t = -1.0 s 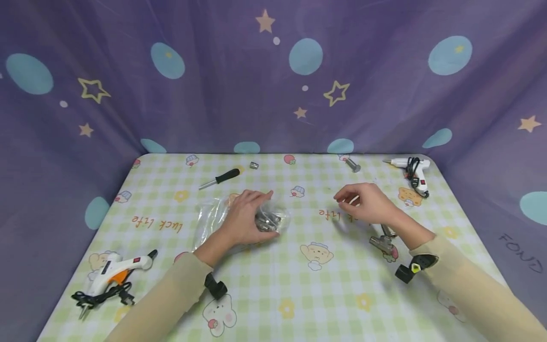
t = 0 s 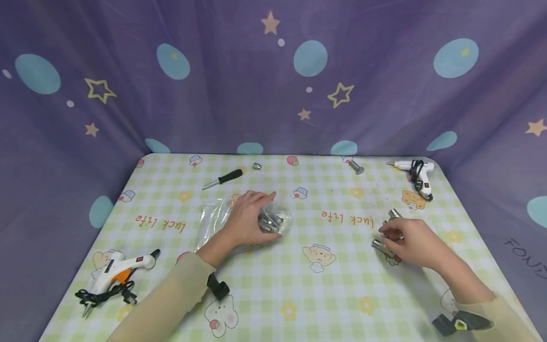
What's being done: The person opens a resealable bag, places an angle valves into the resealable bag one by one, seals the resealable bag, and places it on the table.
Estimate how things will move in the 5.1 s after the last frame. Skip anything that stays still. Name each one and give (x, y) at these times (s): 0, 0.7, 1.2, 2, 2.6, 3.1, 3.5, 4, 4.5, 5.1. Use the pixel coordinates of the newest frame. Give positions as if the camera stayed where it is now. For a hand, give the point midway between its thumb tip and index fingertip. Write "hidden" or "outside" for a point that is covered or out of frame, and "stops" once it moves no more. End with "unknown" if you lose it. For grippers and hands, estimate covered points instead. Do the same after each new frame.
silver angle valve: (385, 249) (386, 246) (384, 246) (352, 201) (310, 195) (292, 206) (281, 215) (272, 216) hidden hidden
right hand: (373, 237) (375, 249) (375, 247) (341, 203) (302, 196) (284, 206) (278, 217) (268, 220) (277, 215) (320, 194)

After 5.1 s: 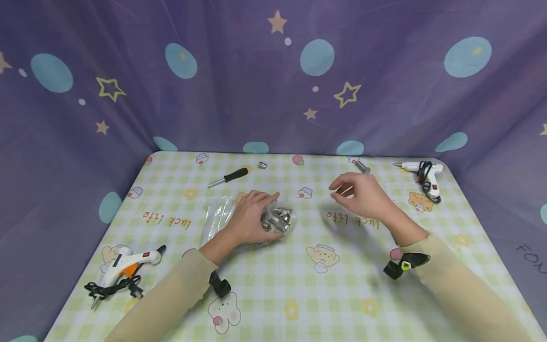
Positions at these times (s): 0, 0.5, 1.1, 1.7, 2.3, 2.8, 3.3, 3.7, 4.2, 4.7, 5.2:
silver angle valve: (398, 233) (398, 233) (398, 233) (398, 227) (399, 232) (393, 235) (369, 220) (343, 205) (310, 204) (290, 215) (279, 217)
right hand: (325, 194) (357, 195) (381, 210) (383, 228) (385, 237) (379, 241) (358, 221) (333, 206) (301, 204) (285, 214) (276, 218)

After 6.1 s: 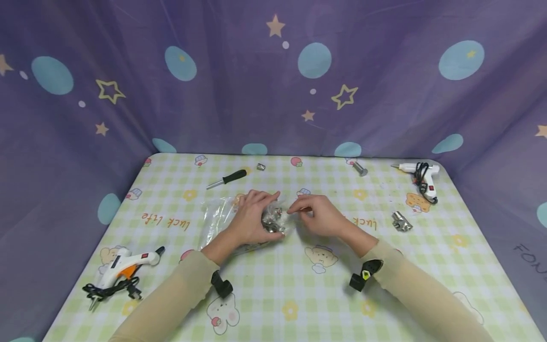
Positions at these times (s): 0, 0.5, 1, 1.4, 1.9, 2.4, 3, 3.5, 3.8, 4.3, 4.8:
silver angle valve: (402, 222) (402, 222) (402, 222) (402, 222) (401, 220) (399, 220) (386, 206) (345, 195) (322, 197) (295, 204) (284, 212)
right hand: (288, 211) (326, 198) (367, 192) (390, 202) (390, 220) (389, 223) (375, 209) (337, 197) (313, 200) (286, 208) (274, 215)

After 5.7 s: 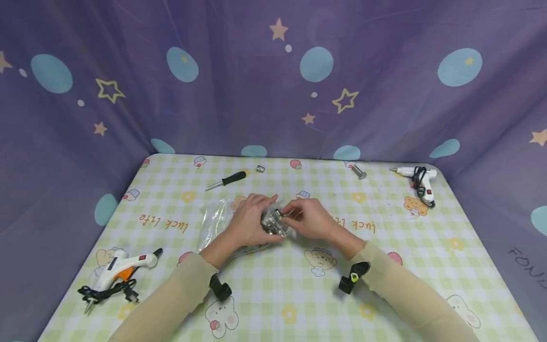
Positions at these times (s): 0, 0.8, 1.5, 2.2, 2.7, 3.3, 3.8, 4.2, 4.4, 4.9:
clear resealable bag: (271, 223) (273, 223) (273, 224) (263, 232) (263, 232) (263, 232) (264, 230) (267, 226) (273, 210) (299, 203)
left hand: (274, 217) (275, 217) (275, 217) (271, 195) (278, 199) (280, 199) (276, 192) (262, 172) (254, 163) (257, 174)
right hand: (275, 218) (286, 219) (284, 236) (281, 241) (280, 241) (279, 244) (287, 239) (304, 221) (320, 202) (342, 180)

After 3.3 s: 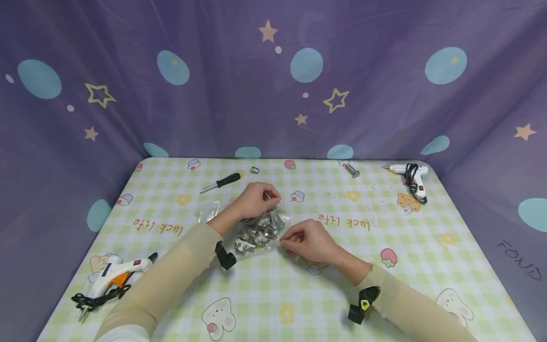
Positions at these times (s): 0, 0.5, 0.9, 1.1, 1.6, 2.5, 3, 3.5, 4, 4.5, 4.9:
clear resealable bag: (258, 233) (259, 231) (262, 227) (267, 211) (292, 203) (292, 209) (288, 213) (287, 218) stops
left hand: (274, 200) (270, 193) (256, 173) (247, 164) (250, 176) (249, 184) (247, 187) (252, 190) stops
right hand: (275, 244) (282, 239) (298, 220) (313, 201) (334, 179) (338, 182) (327, 184) (264, 186) (259, 191) (258, 190) (263, 193)

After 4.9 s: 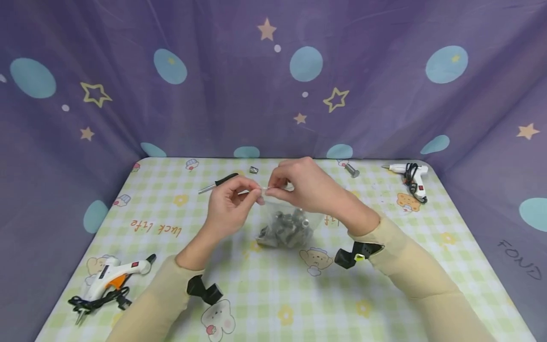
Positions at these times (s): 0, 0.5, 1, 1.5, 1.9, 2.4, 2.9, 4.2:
left hand: (254, 192) (264, 187) (262, 194) stops
right hand: (261, 195) (271, 190) (272, 194) (279, 193) (276, 194) (271, 195) (281, 196) (280, 192)

